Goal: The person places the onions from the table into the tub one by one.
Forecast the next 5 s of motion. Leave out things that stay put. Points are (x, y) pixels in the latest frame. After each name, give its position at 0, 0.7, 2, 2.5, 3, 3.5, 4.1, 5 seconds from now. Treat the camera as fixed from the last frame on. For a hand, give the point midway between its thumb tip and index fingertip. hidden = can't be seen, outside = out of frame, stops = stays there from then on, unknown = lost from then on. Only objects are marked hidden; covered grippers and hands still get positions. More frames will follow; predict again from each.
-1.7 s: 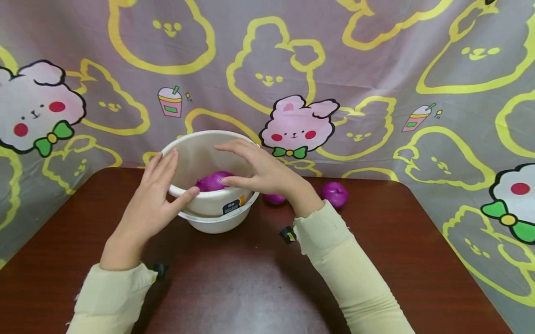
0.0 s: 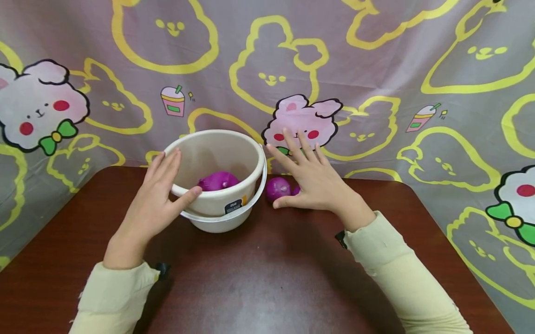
purple onion: (334, 194) (334, 194) (334, 194) (334, 194) (334, 194) (334, 194) (331, 198) (330, 206)
right hand: (270, 176) (301, 171) (321, 181) unknown

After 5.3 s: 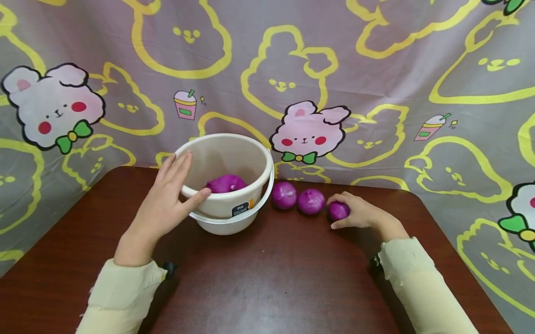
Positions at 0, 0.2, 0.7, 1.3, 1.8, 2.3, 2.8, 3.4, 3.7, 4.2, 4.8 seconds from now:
purple onion: (339, 211) (339, 211) (340, 212) (341, 209) (343, 207) (342, 202) (342, 195) (336, 190) (331, 187) (320, 183) (312, 180)
right hand: (329, 216) (330, 217) (331, 217) (330, 213) (331, 210) (330, 205) (328, 198) (322, 193) (317, 189) (307, 186) (299, 182)

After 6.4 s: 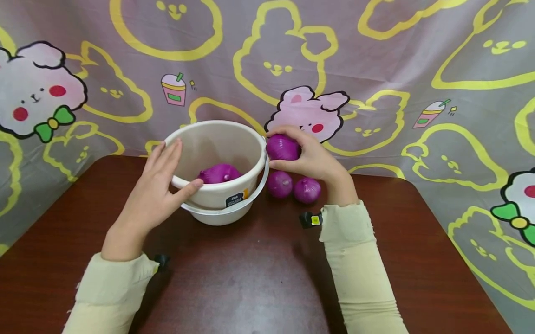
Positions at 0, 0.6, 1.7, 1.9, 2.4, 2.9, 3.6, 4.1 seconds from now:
purple onion: (283, 148) (272, 144) (250, 144) (246, 144) (239, 147) (222, 169) stops
right hand: (268, 150) (258, 146) (236, 147) (232, 147) (227, 151) (242, 154) (259, 144) (272, 158)

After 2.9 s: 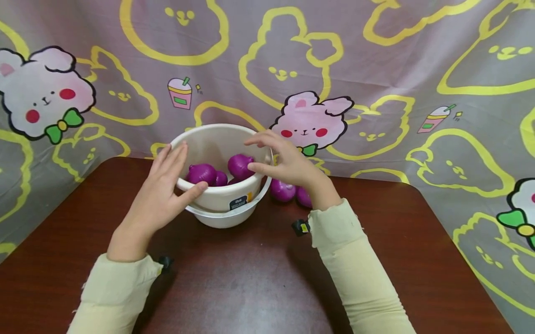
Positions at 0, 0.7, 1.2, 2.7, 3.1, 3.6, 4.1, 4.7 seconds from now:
right hand: (246, 157) (264, 147) (277, 161) (296, 181) (296, 184) (296, 188) (296, 194) (300, 201)

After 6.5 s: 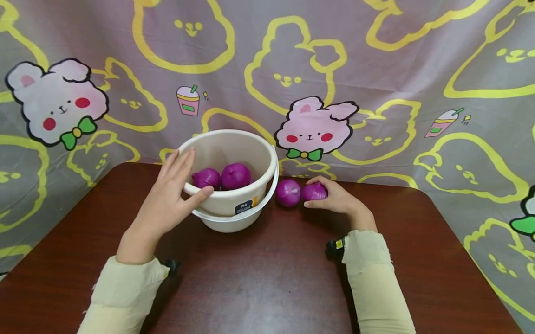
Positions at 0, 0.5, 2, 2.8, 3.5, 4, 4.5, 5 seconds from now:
purple onion: (314, 194) (313, 189) (330, 178) (334, 175) (331, 174) (322, 178) (310, 181) (301, 181)
right hand: (306, 195) (306, 189) (322, 177) (324, 174) (321, 175) (310, 178) (296, 182) (287, 183)

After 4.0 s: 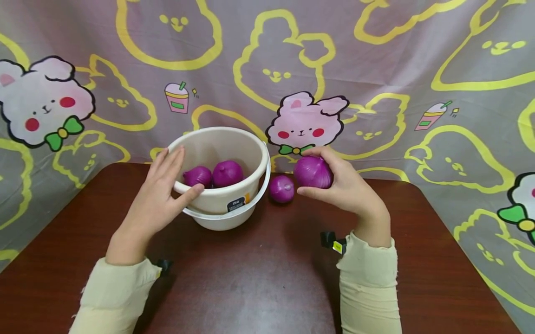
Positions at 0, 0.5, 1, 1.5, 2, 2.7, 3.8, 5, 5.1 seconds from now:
purple onion: (313, 173) (302, 177) (293, 177) (274, 176) (257, 170) (230, 167) (208, 179) stops
right hand: (301, 174) (287, 178) (277, 180) (260, 180) (243, 176) (219, 169) (210, 169) (241, 163) (244, 164)

